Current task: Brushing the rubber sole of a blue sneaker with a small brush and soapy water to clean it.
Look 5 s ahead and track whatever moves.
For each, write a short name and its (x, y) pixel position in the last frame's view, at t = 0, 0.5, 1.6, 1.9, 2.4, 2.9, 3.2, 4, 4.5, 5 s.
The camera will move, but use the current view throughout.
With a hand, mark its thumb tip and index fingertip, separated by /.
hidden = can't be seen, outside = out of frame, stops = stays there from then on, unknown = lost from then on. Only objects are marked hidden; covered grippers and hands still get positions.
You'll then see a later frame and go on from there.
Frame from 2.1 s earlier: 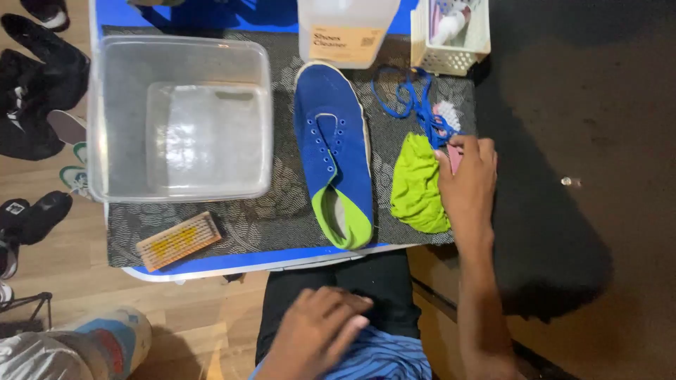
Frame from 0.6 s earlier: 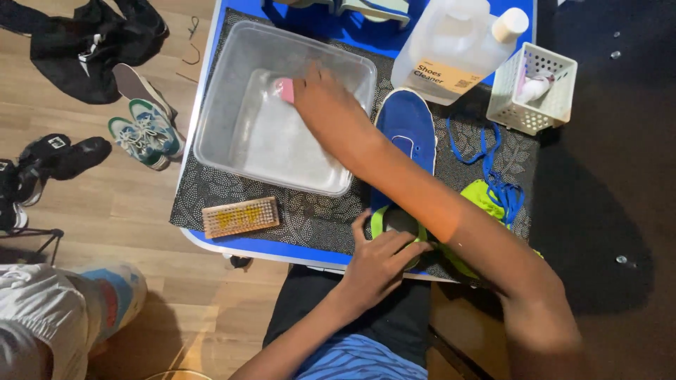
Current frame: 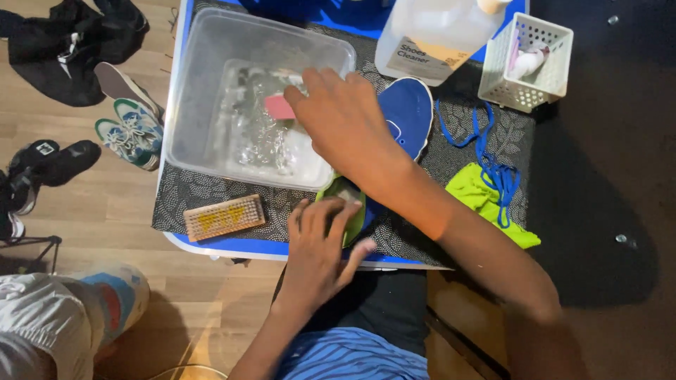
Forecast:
blue sneaker with green lining: (382, 158) (367, 179) (374, 199) (366, 212) (361, 216) (362, 215) (365, 212) (371, 191) (354, 204) (352, 201)
small pink brush: (287, 107) (342, 94) (503, 206) (482, 226) (478, 234) (430, 255) (424, 255) (467, 193) (456, 203) (453, 206)
left hand: (372, 242)/(356, 206) (366, 240)/(352, 212) (339, 243)/(340, 220) (324, 245)/(324, 220) (328, 250)/(318, 230) (325, 247)/(316, 228) (321, 243)/(318, 222) (336, 234)/(337, 219) (320, 242)/(314, 222) (318, 242)/(312, 217)
right hand: (325, 131)/(298, 96) (368, 102)/(351, 80) (502, 225)/(512, 202) (483, 241)/(486, 221) (479, 242)/(483, 229) (430, 269)/(441, 244) (421, 267)/(438, 243) (460, 202)/(476, 188) (455, 210)/(456, 218) (453, 216)/(455, 199)

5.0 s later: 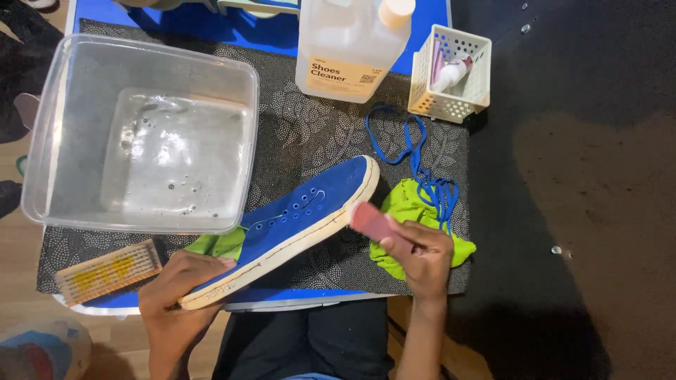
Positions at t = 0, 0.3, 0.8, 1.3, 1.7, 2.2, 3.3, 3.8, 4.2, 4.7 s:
blue sneaker with green lining: (285, 232) (285, 232) (285, 232) (285, 232) (286, 232) (283, 233) (286, 230) (285, 229) (286, 229) (304, 222)
small pink brush: (386, 230) (394, 221) (401, 214) (396, 218) (395, 208) (402, 191) (401, 192) (408, 190) (399, 209) (387, 240)
left hand: (239, 287)/(228, 259) (237, 285)/(227, 266) (236, 284)/(226, 263) (237, 286)/(225, 260) (238, 287)/(227, 261) (236, 285)/(226, 263) (236, 282)/(229, 259) (236, 281)/(228, 258) (235, 281)/(228, 257) (260, 283)/(260, 261)
right hand: (385, 241)/(388, 222) (393, 232)/(394, 213) (397, 221)/(402, 206) (397, 227)/(396, 211) (396, 219)/(390, 219) (402, 205)/(411, 182) (403, 208)/(408, 186) (412, 203)/(413, 182) (404, 225)/(404, 202) (385, 250)/(384, 232)

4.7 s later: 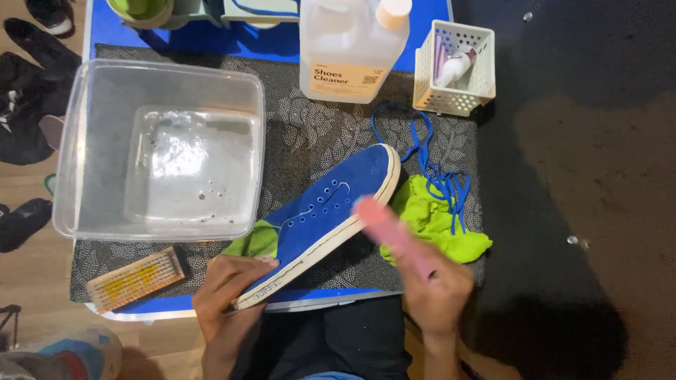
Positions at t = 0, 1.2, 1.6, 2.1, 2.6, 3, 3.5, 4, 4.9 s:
blue sneaker with green lining: (314, 225) (317, 215) (318, 217) (297, 237) (296, 230) (295, 231) (296, 233) stops
small pink brush: (396, 239) (201, 181) (242, 212) (409, 203) (403, 209) (401, 208) (397, 219) (398, 229) (406, 215)
left hand: (274, 285)/(273, 265) (264, 289)/(259, 292) (261, 281)/(269, 266) (252, 292)/(237, 276) (260, 285)/(241, 266) (255, 286)/(240, 266) (253, 286)/(241, 264) (248, 287)/(241, 268) (252, 290)/(243, 269)
right hand: (394, 249)/(392, 231) (220, 206)/(216, 183) (255, 233)/(252, 208) (419, 214)/(417, 197) (412, 224)/(413, 210) (406, 223)/(408, 205) (406, 232)/(403, 214) (404, 241)/(403, 223) (409, 230)/(412, 211)

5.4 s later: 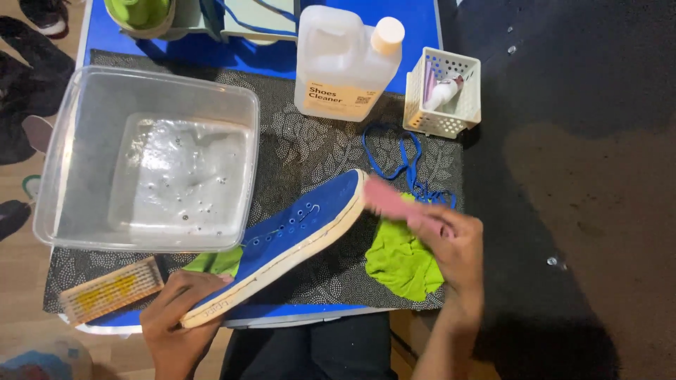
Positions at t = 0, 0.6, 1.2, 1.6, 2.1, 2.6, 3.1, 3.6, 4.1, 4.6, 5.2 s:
blue sneaker with green lining: (281, 246) (280, 245) (289, 238) (310, 222) stops
small pink brush: (405, 209) (401, 195) (384, 240) (343, 274) (364, 272) (393, 241) (412, 224) (353, 262) (396, 237) (387, 237) (306, 295)
left hand: (235, 298)/(226, 278) (232, 297)/(226, 278) (232, 301)/(240, 276) (267, 282)/(272, 260) (266, 280)/(267, 258) (266, 281)/(265, 257) (267, 281)/(265, 257) (269, 277)/(266, 255) (269, 280)/(265, 255) stops
right hand: (409, 223)/(408, 212) (410, 211)/(404, 193) (388, 258)/(391, 241) (348, 291)/(353, 273) (378, 282)/(369, 276) (395, 260)/(398, 250) (406, 246)/(413, 231) (357, 280)/(355, 255) (398, 258)/(401, 234) (386, 261)/(394, 239) (312, 309)/(315, 287)

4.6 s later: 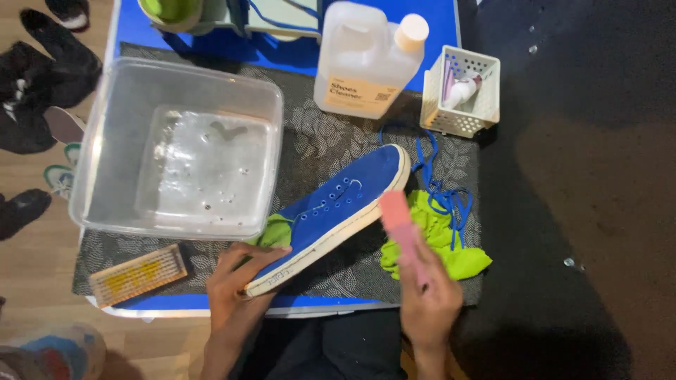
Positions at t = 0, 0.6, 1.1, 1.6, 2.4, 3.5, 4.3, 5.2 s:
blue sneaker with green lining: (325, 217) (327, 216) (326, 216) (326, 216) (321, 217) (308, 206) stops
small pink brush: (406, 236) (325, 290) (337, 276) (376, 242) (390, 172) (412, 155) (381, 164) (377, 157)
left hand: (288, 273)/(287, 250) (286, 277)/(288, 253) (281, 276)/(287, 250) (285, 273)/(287, 251) (283, 269)/(280, 247) (287, 262)/(269, 247) stops
right hand: (404, 260)/(412, 238) (331, 304)/(335, 283) (342, 294)/(346, 268) (380, 261)/(390, 239) (407, 153)/(399, 126) (441, 139)/(452, 141) (396, 168)/(394, 166) (367, 137)/(398, 148)

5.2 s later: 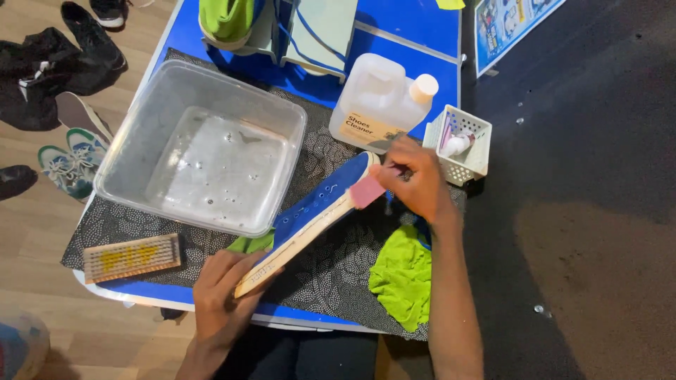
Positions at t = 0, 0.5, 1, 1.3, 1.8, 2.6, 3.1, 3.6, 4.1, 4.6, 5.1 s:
small pink brush: (378, 184) (393, 173) (383, 178) (391, 172) (308, 238) (405, 171) (301, 246) (378, 184) (369, 191) (330, 227) (400, 169)
right hand: (372, 164)/(398, 179) (386, 155)/(401, 167) (379, 160)/(390, 161) (385, 155)/(401, 168) (287, 226)/(331, 226) (399, 158)/(413, 164) (279, 234)/(315, 228) (373, 159)/(395, 170) (359, 165)/(382, 178) (315, 204)/(342, 206) (397, 148)/(417, 167)

